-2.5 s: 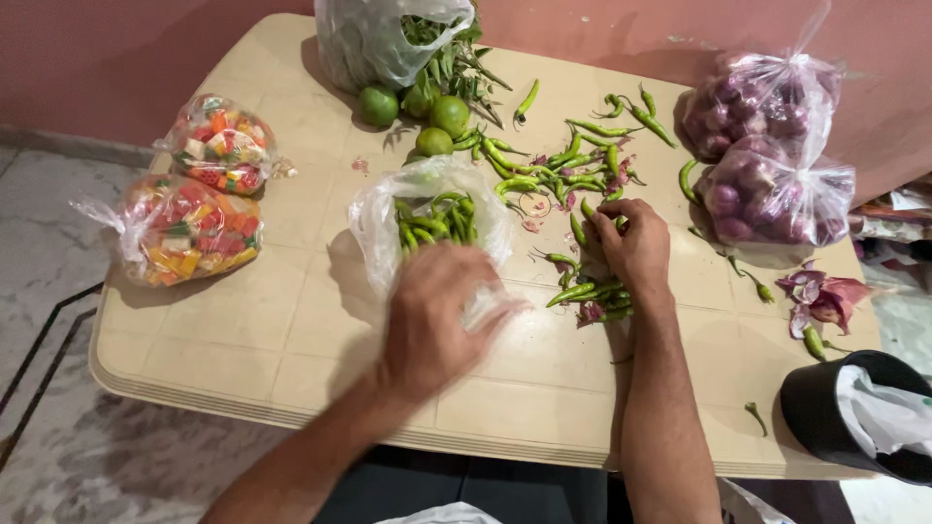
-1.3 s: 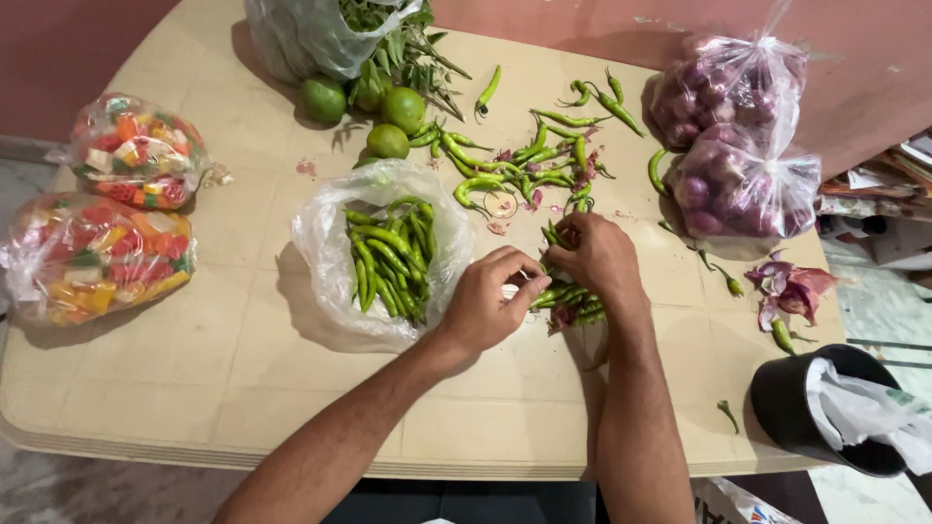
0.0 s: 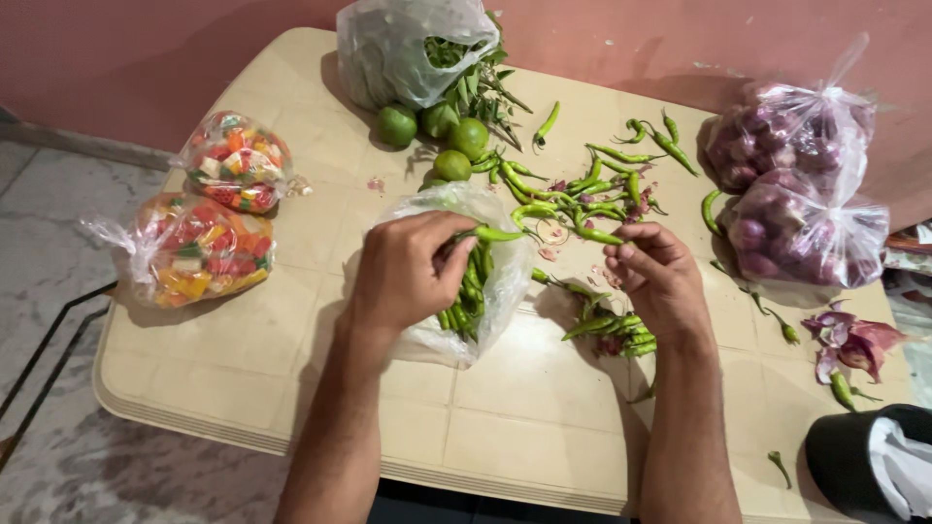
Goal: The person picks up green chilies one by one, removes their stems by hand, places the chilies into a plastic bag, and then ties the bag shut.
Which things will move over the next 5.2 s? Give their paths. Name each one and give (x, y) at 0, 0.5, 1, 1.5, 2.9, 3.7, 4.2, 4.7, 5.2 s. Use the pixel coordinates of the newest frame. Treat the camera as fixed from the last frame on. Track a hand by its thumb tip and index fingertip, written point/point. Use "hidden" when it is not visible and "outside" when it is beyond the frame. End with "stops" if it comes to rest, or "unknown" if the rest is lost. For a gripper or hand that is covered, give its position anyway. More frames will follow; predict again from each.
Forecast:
green chili: (600, 236) (590, 230) (493, 229) hidden hidden hidden hidden hidden hidden
short green chili: (542, 275) (542, 275) (542, 275) (561, 234) (572, 244) (556, 246) (558, 247) (596, 228) (673, 268)
left hand: (471, 235)/(474, 220) (482, 231)/(484, 210) (486, 240)/(487, 223) (509, 249)/(505, 235) (532, 261)/(538, 231) (536, 258)/(536, 240) (526, 255)/(528, 253) (545, 257)/(547, 250) (572, 290)/(573, 280)
right hand: (626, 250)/(627, 234) (615, 244)/(622, 231) (579, 246)/(579, 241) (563, 255)/(570, 240) (552, 267)/(545, 243) (564, 252)/(552, 266) (570, 254)/(561, 238) (611, 228)/(604, 239) (665, 229)/(674, 234)

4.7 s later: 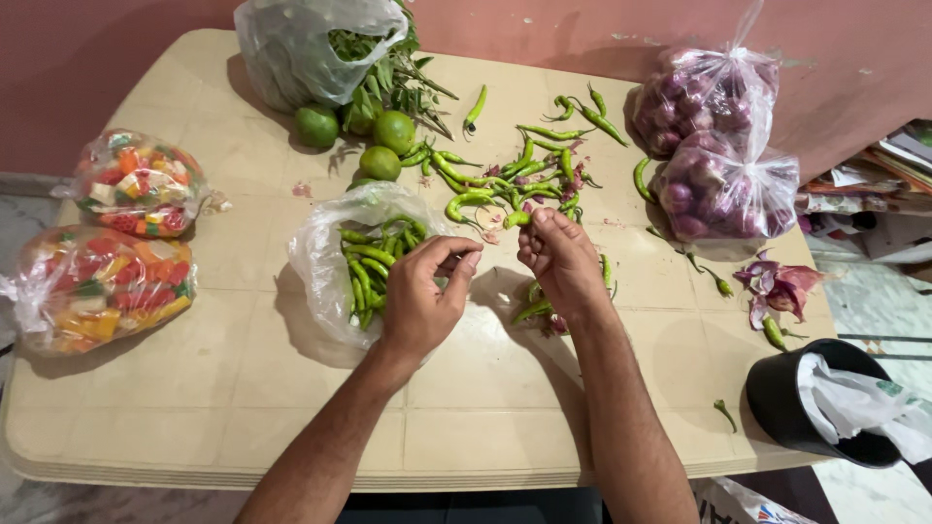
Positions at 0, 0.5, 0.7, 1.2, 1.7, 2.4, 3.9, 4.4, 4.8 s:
short green chili: (517, 220) (601, 247) (629, 256) (689, 276) stops
green chili: hidden (542, 275) (542, 275) (509, 269) (479, 264) (403, 240) hidden hidden hidden
green chili: hidden hidden hidden hidden hidden hidden (521, 282) (507, 273) (512, 265)
left hand: (475, 254)/(477, 247) (507, 283)/(507, 273) (510, 287)/(509, 278) (475, 260)/(483, 246) (431, 242)/(446, 226) (411, 243)/(410, 225) (500, 292)/(500, 285) (490, 285)/(499, 263) (484, 274)/(487, 264)
right hand: (541, 214)/(536, 227) (595, 208)/(604, 212) (669, 243)/(680, 235) (516, 241)/(503, 218) (491, 273)/(476, 261) (531, 230)/(536, 224) (527, 295)/(526, 279) (524, 285)/(523, 268) (517, 284)/(512, 235)

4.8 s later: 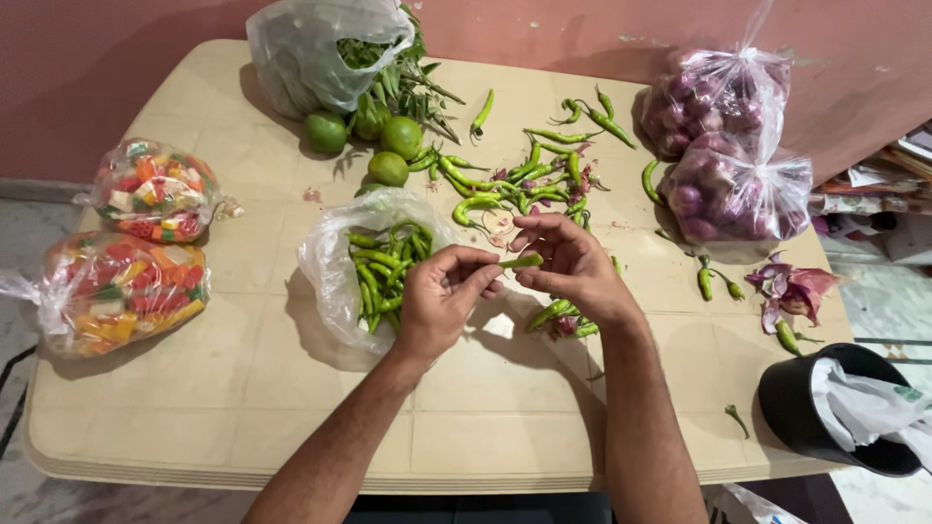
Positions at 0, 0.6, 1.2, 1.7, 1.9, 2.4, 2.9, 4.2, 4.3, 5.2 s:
green chili: (523, 262) (530, 239) (635, 262) (714, 279) stops
long green chili: (548, 313) (548, 313) (548, 313) (553, 287) (551, 260) (546, 223) (449, 235) hidden hidden hidden
green chili: hidden hidden hidden hidden hidden hidden hidden (513, 253) (510, 252) (427, 272)
left hand: (494, 271)/(498, 261) (493, 267)/(499, 266) (515, 279)/(519, 277) (543, 313)/(538, 295) (538, 318)/(537, 305) (527, 291)/(522, 255) (453, 250)/(445, 238) (496, 268)/(494, 251) (483, 261)/(484, 252) (449, 246)/(445, 244)
right hand: (527, 281)/(523, 232) (511, 268)/(504, 257) (710, 252)/(731, 240) (589, 283)/(576, 269) (591, 288)/(585, 270) (565, 248)/(556, 225) (532, 252)/(529, 253) (541, 248)/(543, 239) (539, 254)/(541, 244) (585, 329)/(574, 285)

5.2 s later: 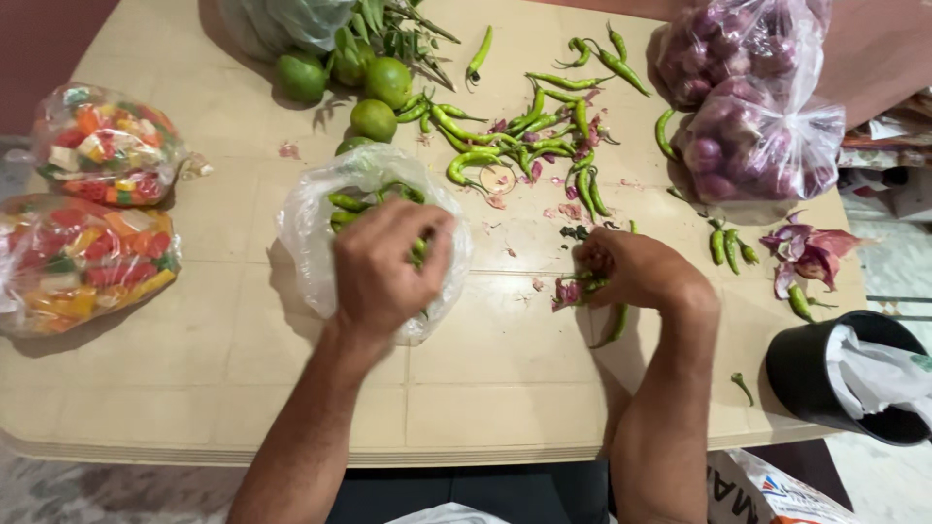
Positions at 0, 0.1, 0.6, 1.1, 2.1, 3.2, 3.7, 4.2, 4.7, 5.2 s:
curved green chili: hidden hidden hidden hidden (636, 230) (512, 233) (363, 246) hidden hidden hidden
green chili: hidden hidden (556, 257) (556, 257) (556, 257) (556, 257) (556, 257) (556, 257) (546, 248) (540, 241)
purple onion peel: (566, 293) (565, 281) (535, 202) stops
left hand: (445, 221)/(440, 218) (492, 248)/(486, 245) (524, 281)/(514, 277) (526, 284)/(518, 277) (531, 280)/(539, 265) (511, 260)/(516, 228) (376, 228)/(380, 217) (482, 245)/(480, 223) (530, 288)/(525, 270) (512, 259)/(518, 238)
right hand: (593, 307)/(582, 259) (588, 302)/(582, 261) (594, 227)/(586, 216) (596, 216)/(595, 203) (624, 209)/(630, 197) (571, 210)/(577, 212) (621, 179)/(625, 183) (571, 249)/(594, 238) (557, 274)/(565, 249) (560, 217)/(544, 207)

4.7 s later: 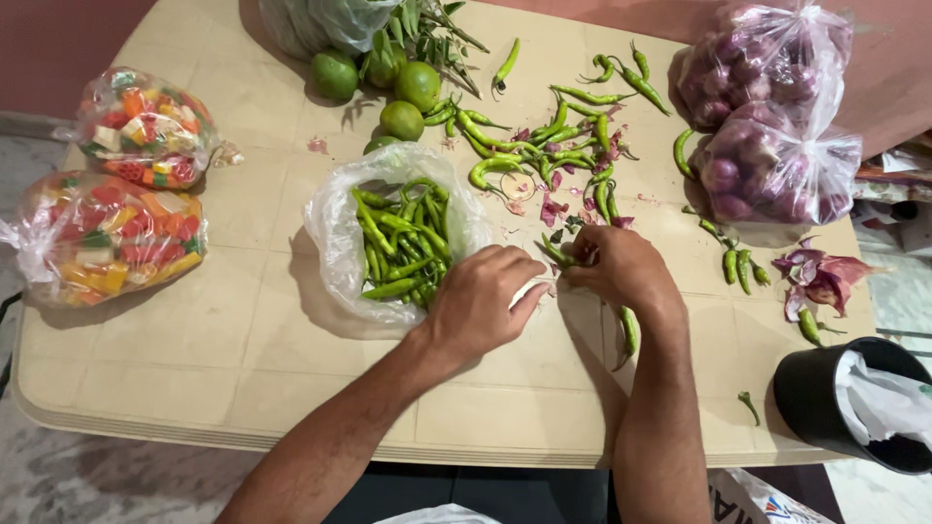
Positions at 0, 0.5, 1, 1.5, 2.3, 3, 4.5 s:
green chili: (559, 255) (557, 246) (495, 221) hidden hidden hidden hidden
green chili: (594, 269) (594, 269) (594, 269) (566, 275) (513, 238) hidden hidden
long green chili: (629, 332) (629, 332) (629, 332) (629, 332) (629, 332) (616, 331) (450, 224)
left hand: (546, 292)/(542, 273) (530, 262)/(537, 241) (490, 234)/(481, 229) (425, 204)/(418, 172) (504, 251)/(499, 232) (441, 215)/(432, 186) (454, 230)/(450, 220)
right hand: (569, 280)/(578, 257) (578, 224)/(562, 213) (610, 189)/(599, 192) (556, 264)/(569, 247) (596, 211)/(596, 207) (595, 306)/(602, 276) (592, 217)/(586, 211)

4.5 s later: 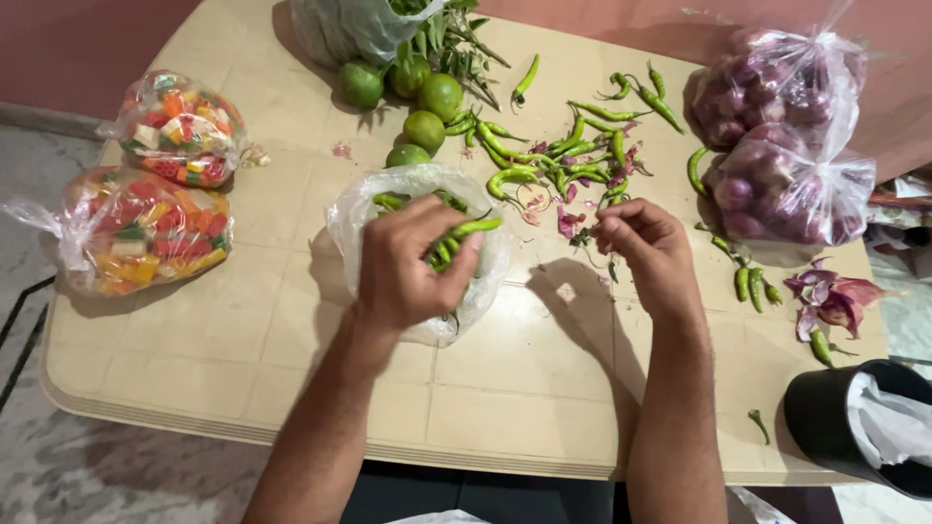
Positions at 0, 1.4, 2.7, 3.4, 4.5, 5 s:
green chili: hidden (582, 223) (439, 205) hidden hidden hidden
green chili: hidden (601, 254) (535, 299) (538, 257) hidden hidden
left hand: (474, 233)/(471, 223) (554, 285)/(553, 253) (426, 205)/(413, 213) (531, 270)/(534, 238) (413, 195)/(411, 188) (407, 180)/(410, 177)
right hand: (605, 227)/(600, 221) (610, 231)/(602, 217) (542, 321)/(531, 281) (552, 263)/(541, 254) (586, 219)/(583, 215) (549, 216)/(547, 193)

